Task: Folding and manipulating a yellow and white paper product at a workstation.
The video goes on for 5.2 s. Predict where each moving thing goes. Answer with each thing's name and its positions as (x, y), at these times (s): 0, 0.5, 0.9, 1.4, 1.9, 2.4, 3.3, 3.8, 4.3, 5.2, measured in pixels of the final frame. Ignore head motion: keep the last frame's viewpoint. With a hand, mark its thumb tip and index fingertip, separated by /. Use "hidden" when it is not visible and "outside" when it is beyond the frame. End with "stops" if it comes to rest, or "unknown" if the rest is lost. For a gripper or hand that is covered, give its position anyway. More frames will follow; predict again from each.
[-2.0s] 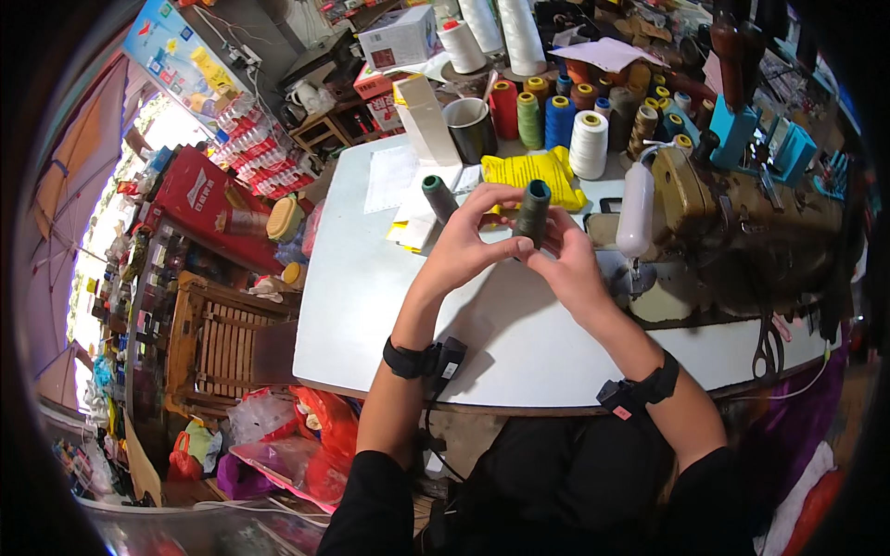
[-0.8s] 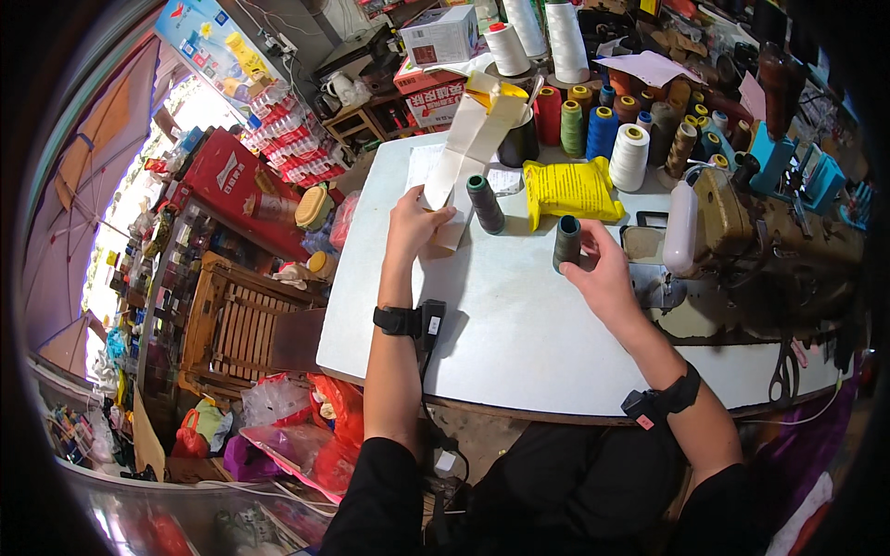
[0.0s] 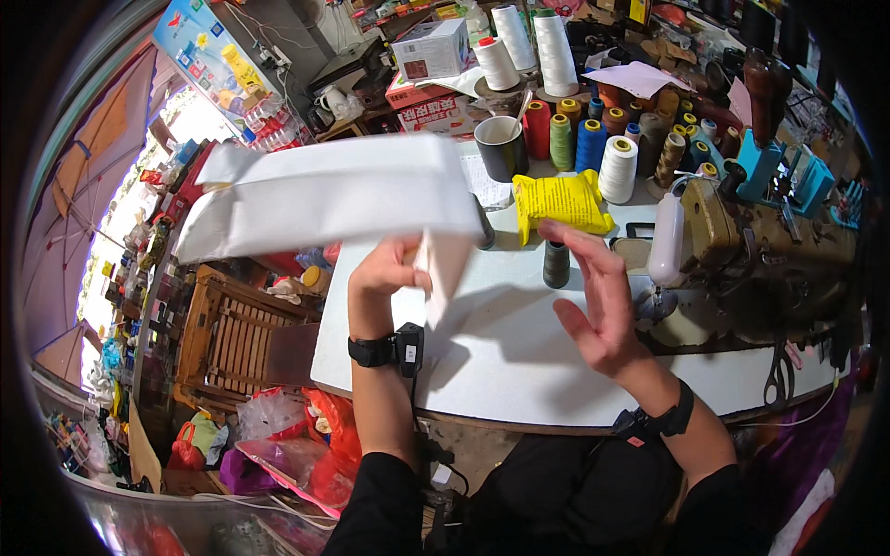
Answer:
dark green thread cone: (556, 264) (556, 264) (556, 264) (556, 264) (556, 264) (556, 258) (428, 199) stops
dark green thread cone: (483, 227) (483, 227) (483, 227) (388, 199) stops
flattened yellow and white paper carton: (375, 208) (481, 349) (479, 395) (471, 397) (478, 388) (469, 403) (467, 399) (527, 291) (547, 293) (534, 277)
left hand: (425, 281)/(444, 226) (467, 284)/(496, 254) (482, 238)/(462, 175) (398, 198)/(379, 185) (388, 184)/(360, 163) (554, 282)/(562, 231) (436, 204)/(420, 188) (451, 214)/(461, 183) (529, 275)/(538, 250) (517, 258)/(526, 228)
right hand: (556, 305)/(565, 233) (524, 336)/(525, 277) (522, 363)/(476, 343) (511, 362)/(475, 340) (511, 361)/(474, 338) (505, 372)/(470, 345) (506, 370)/(474, 338) (539, 290)/(522, 271) (534, 283)/(539, 256) (537, 282)/(538, 242)

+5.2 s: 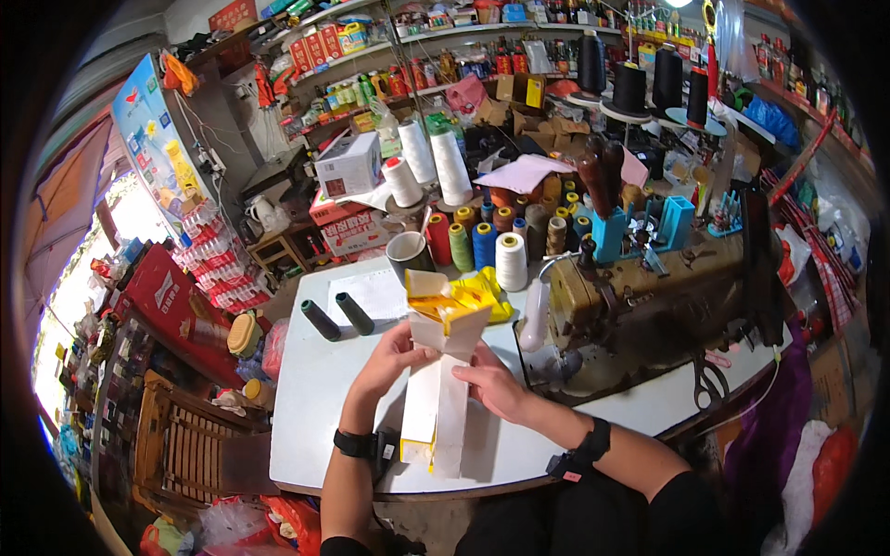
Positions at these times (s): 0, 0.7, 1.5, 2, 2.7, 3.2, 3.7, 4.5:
flattened yellow and white paper carton: (442, 361) (406, 391) (420, 349) (429, 328) (382, 307) (382, 309) (388, 308) (378, 309)
left hand: (434, 350)/(438, 324) (408, 359)/(412, 351) (381, 329)/(378, 325) (384, 310)/(396, 296) (366, 304)/(373, 293) (365, 305)/(373, 295) (366, 305)/(376, 297) (356, 306)/(367, 297)
right hand: (453, 367)/(451, 334) (447, 368)/(432, 351) (440, 368)/(432, 349) (462, 353)/(459, 328) (455, 367)/(451, 339) (454, 371)/(449, 345) (455, 374)/(452, 347) (434, 397)/(427, 365)

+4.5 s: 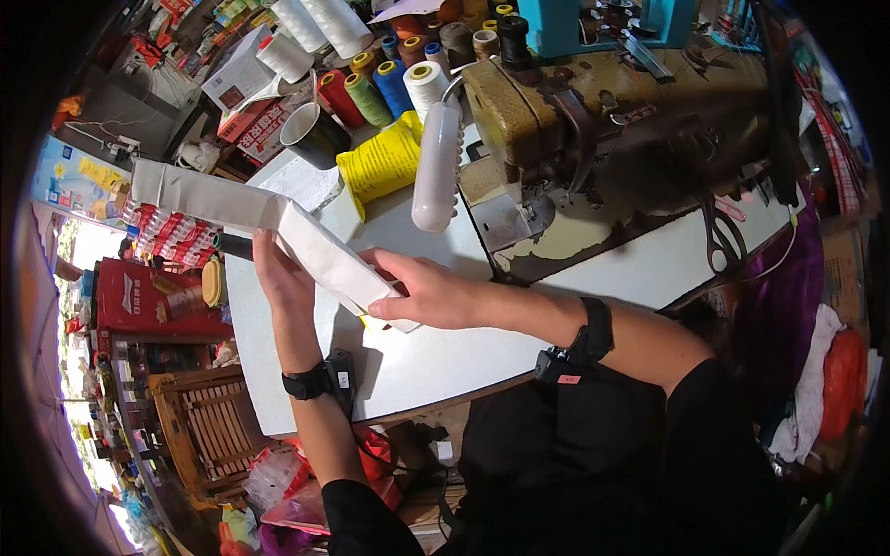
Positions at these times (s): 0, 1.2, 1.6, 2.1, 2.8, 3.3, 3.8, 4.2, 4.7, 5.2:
flattened yellow and white paper carton: (282, 218) (244, 284) (352, 395) (347, 401) (352, 389) (361, 385) (349, 396) (333, 315) (293, 225) (288, 247)
left hand: (263, 223)/(275, 206) (206, 247)/(224, 225) (356, 402)/(342, 355) (327, 383)/(347, 365) (335, 367)/(347, 365) (355, 376)/(363, 366) (337, 390)/(339, 364) (314, 320)/(310, 294) (276, 215)/(289, 193) (278, 238)/(287, 204)
right hand: (372, 305)/(358, 263) (380, 410)/(367, 360) (433, 485)/(422, 440) (440, 499)/(434, 468) (435, 496)/(429, 466) (434, 492)/(425, 456) (441, 497)/(428, 452) (422, 415)/(409, 380) (364, 273)/(345, 300) (341, 299)/(337, 313)

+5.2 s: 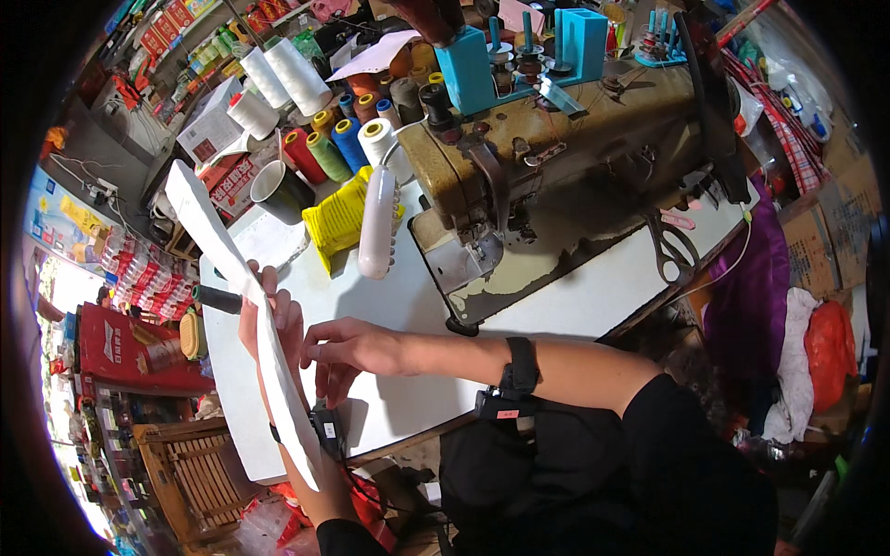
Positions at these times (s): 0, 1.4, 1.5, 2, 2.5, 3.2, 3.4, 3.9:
flattened yellow and white paper carton: (257, 299) (262, 301) (264, 302) (266, 301) (298, 272) (299, 261) (303, 261) (316, 261)
left hand: (248, 291)/(255, 258) (249, 292)/(258, 257) (250, 290)/(259, 256) (254, 289)/(262, 257) (278, 272)/(266, 241) (284, 274)/(269, 233) (292, 271)/(276, 228) (305, 272)/(288, 229)
right hand: (309, 345)/(307, 360) (320, 353)/(319, 365) (322, 353)/(321, 365) (321, 354)/(322, 366) (334, 288)/(319, 315) (335, 299)/(323, 272) (332, 294)/(324, 267) (337, 277)/(327, 257)

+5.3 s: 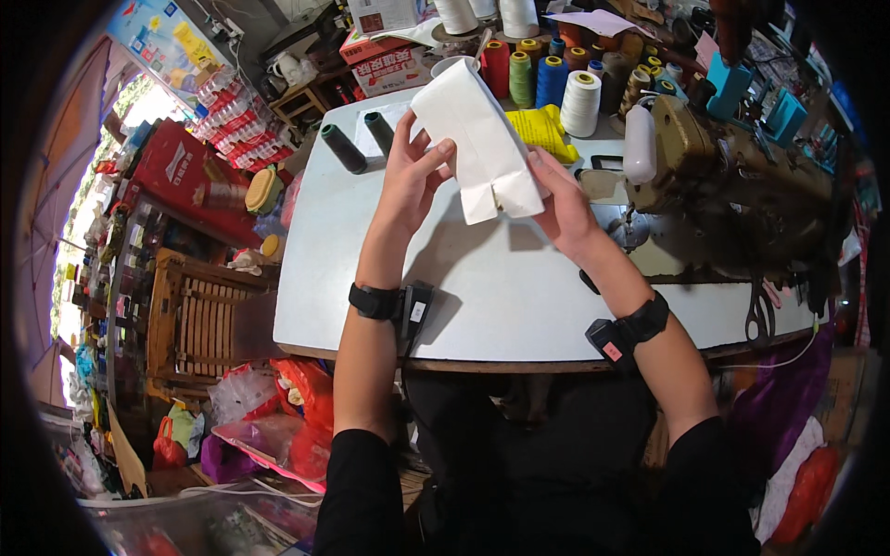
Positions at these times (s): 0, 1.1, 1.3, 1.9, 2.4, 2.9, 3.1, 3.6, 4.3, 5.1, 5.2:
flattened yellow and white paper carton: (476, 136) (410, 125) (424, 137) (459, 161) (489, 139) (485, 133) (488, 128) (500, 144) (501, 151) (478, 131) (479, 131)
left hand: (457, 139)/(432, 104) (376, 125)/(406, 112) (372, 125)/(407, 117) (451, 151)/(454, 135) (482, 170)/(476, 137) (478, 162)/(466, 124) (486, 159)/(478, 126) (498, 179)/(488, 136) (498, 180)/(484, 137) (466, 153)/(449, 122) (464, 153)/(449, 122)
right hand: (528, 157)/(509, 145) (536, 145)/(539, 137) (534, 135)/(534, 129) (538, 137)/(530, 128) (509, 165)/(495, 144) (505, 164)/(491, 156) (518, 145)/(498, 141) (497, 175)/(502, 139) (502, 191)/(498, 144) (516, 160)/(513, 167) (518, 159)/(515, 170)

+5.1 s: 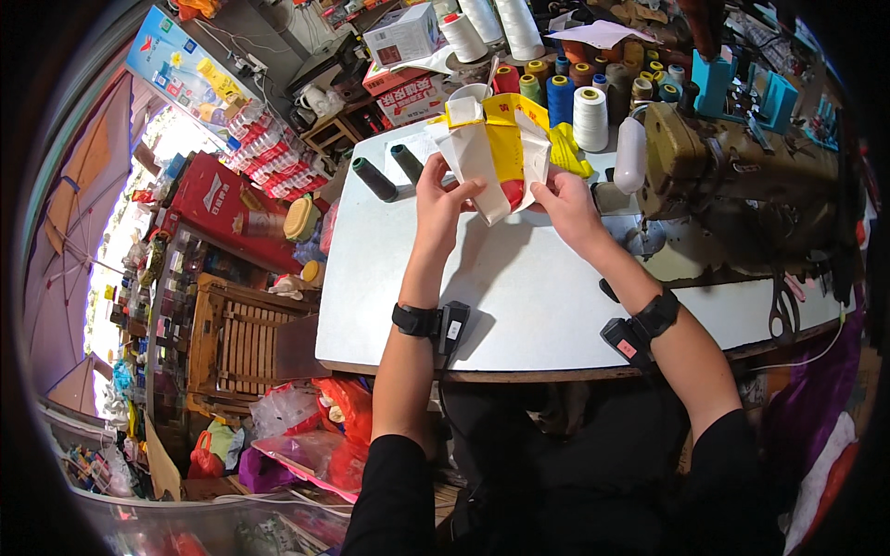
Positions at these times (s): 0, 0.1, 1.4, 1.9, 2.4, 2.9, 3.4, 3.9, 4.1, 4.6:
flattened yellow and white paper carton: (494, 156) (495, 156) (533, 132) (523, 148) (402, 136) (502, 194) (513, 184) (506, 183) (503, 182) (512, 199)
left hand: (484, 178)/(466, 150) (482, 178)/(466, 150) (516, 207)/(507, 185) (495, 185)/(493, 164) (415, 161)/(388, 148) (494, 183)/(470, 140) (489, 173)/(472, 145) (459, 172)/(442, 142) (463, 168)/(445, 136) (483, 185)/(478, 155)
right hand: (532, 180)/(531, 187) (534, 179)/(533, 189) (538, 163)/(559, 140) (529, 186)/(538, 163) (519, 195)/(522, 172) (517, 185)/(523, 161) (542, 167)/(529, 152) (545, 170)/(556, 146) (540, 177)/(556, 138) (541, 178)/(552, 150)

